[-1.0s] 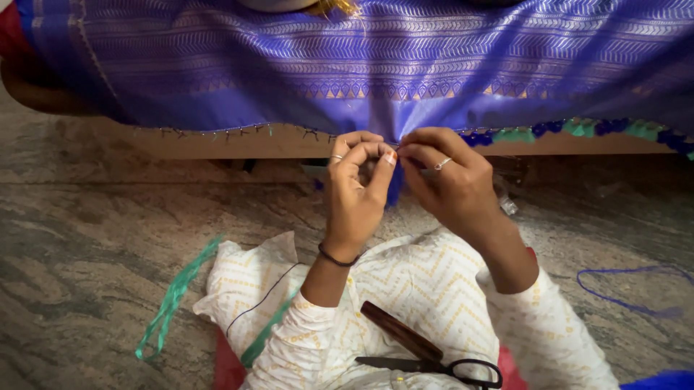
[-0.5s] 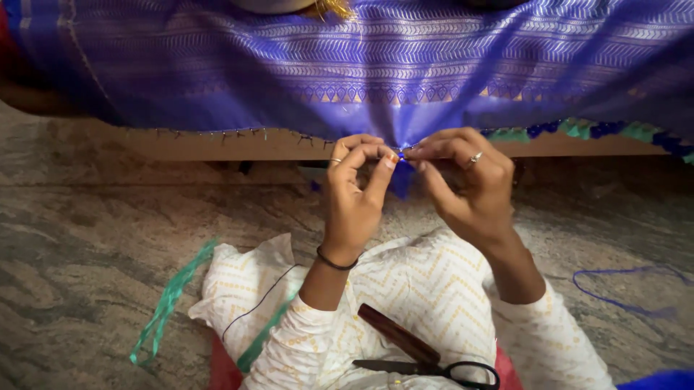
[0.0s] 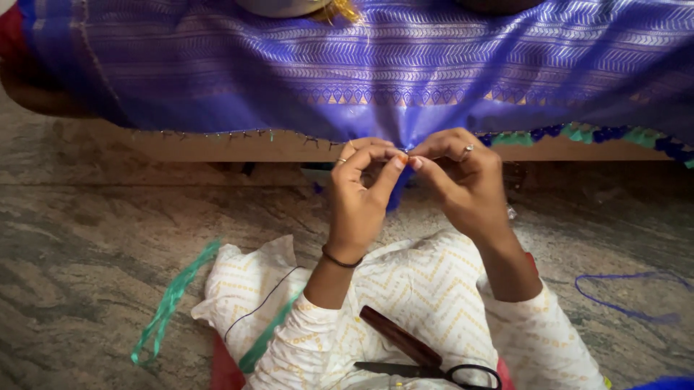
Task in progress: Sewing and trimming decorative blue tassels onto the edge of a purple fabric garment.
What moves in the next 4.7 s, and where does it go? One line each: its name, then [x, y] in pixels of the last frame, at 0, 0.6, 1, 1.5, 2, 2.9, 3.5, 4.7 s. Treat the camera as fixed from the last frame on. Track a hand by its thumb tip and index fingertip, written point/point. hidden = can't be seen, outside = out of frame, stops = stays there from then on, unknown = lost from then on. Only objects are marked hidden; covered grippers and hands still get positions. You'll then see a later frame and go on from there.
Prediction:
blue thread tassel: [400, 182] [397, 180] [403, 175] [407, 179] [403, 185] [403, 177] [412, 174] [419, 199]
left hand: [397, 159]/[398, 156] [376, 151]/[392, 160] [386, 164]/[384, 157] [410, 168]/[410, 162] [394, 163]/[396, 160] [396, 157]/[399, 156] [407, 162]/[408, 162] [430, 171]/[427, 176]
right hand: [419, 162]/[416, 156] [432, 163]/[430, 160] [431, 165]/[429, 162] [426, 165]/[425, 165] [413, 162]/[413, 152] [417, 163]/[409, 152] [423, 161]/[421, 156] [445, 163]/[446, 159]

